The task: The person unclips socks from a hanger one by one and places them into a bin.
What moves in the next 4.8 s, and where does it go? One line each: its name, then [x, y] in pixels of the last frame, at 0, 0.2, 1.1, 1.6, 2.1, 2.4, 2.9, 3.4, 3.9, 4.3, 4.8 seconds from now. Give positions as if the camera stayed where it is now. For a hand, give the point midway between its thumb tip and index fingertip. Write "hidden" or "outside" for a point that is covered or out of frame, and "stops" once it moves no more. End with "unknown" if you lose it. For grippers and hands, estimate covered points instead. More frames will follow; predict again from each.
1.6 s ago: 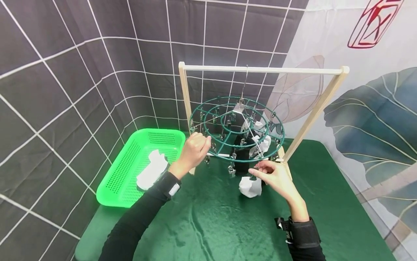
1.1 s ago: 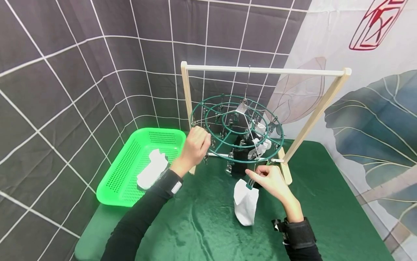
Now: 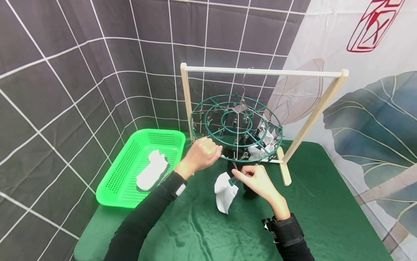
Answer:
white sock: [225, 192] [225, 192] [222, 189] [222, 190] [220, 186] [208, 187] [160, 162] [158, 169] [159, 165] [159, 168] [155, 170]
left hand: [218, 152] [217, 151] [201, 163] [223, 179] [225, 177] [218, 178] [168, 142] [160, 155] [160, 161] [158, 159] [183, 138]

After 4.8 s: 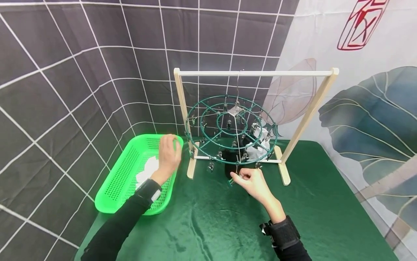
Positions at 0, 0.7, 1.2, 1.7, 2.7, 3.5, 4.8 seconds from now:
black sock: hidden hidden [239, 189] [242, 198] [227, 191] [223, 196] [196, 191]
left hand: [179, 141] [224, 162] [212, 153] [207, 149] [204, 154] [223, 179] [206, 167]
right hand: [242, 179] [237, 182] [252, 171] [238, 175] [239, 180] [237, 179] [247, 180]

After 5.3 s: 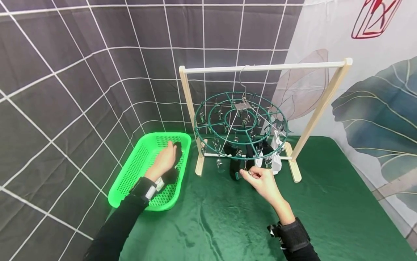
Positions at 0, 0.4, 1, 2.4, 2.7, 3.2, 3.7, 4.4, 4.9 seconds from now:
black sock: [173, 167] [168, 175] [168, 176] [162, 173] stops
black sock: hidden hidden hidden [235, 167] [235, 167] [230, 170] [223, 160] [223, 161] [217, 163]
left hand: [176, 145] [168, 160] [167, 165] [215, 149] [215, 148] [207, 143] [211, 155] [223, 154] [223, 154]
right hand: [253, 178] [250, 178] [250, 177] [249, 170] [240, 146] [235, 147] [236, 150] [242, 152] [242, 151]

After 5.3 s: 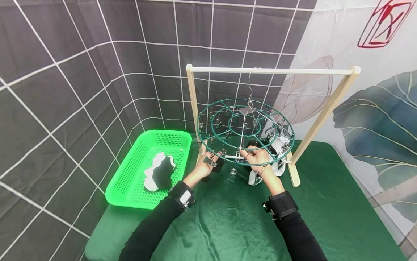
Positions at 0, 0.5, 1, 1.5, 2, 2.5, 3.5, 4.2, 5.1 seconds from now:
black sock: [214, 168] [178, 165] [164, 169] [166, 172] [164, 172] [165, 168] stops
white sock: hidden hidden hidden hidden hidden hidden [276, 149] [251, 174] [231, 180]
left hand: [220, 157] [193, 152] [161, 154] [158, 170] [157, 170] [170, 141] [225, 158] [213, 141] [227, 170]
right hand: [247, 155] [248, 155] [247, 155] [248, 155] [248, 156] [246, 156] [250, 167] [256, 156] [244, 164]

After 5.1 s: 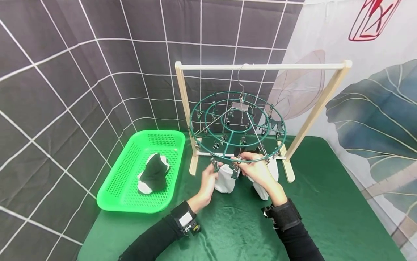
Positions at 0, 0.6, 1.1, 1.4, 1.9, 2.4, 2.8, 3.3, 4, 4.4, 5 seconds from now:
white sock: [225, 179] [220, 179] [219, 178] [215, 178] [183, 163] [160, 171] [160, 171] [160, 170] [152, 176] stops
left hand: [221, 169] [223, 173] [219, 173] [216, 172] [184, 153] [160, 159] [161, 163] [162, 164] [182, 138] [229, 158] [220, 153]
right hand: [238, 163] [245, 163] [243, 162] [246, 162] [246, 162] [246, 162] [246, 163] [245, 163] [243, 163] [240, 164] [262, 170]

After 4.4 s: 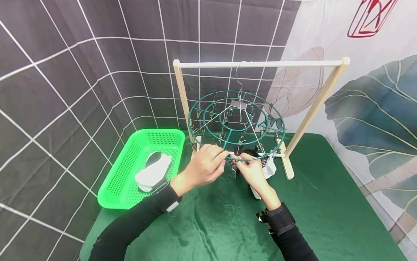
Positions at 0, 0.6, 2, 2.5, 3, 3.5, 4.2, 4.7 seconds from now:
white sock: [257, 188] [257, 188] [244, 208] [225, 194] [218, 196] [214, 192] [180, 168] [162, 167]
left hand: [228, 156] [219, 151] [206, 142] [219, 174] [224, 176] [224, 172] [192, 151] [168, 150]
right hand: [239, 162] [260, 168] [245, 175] stops

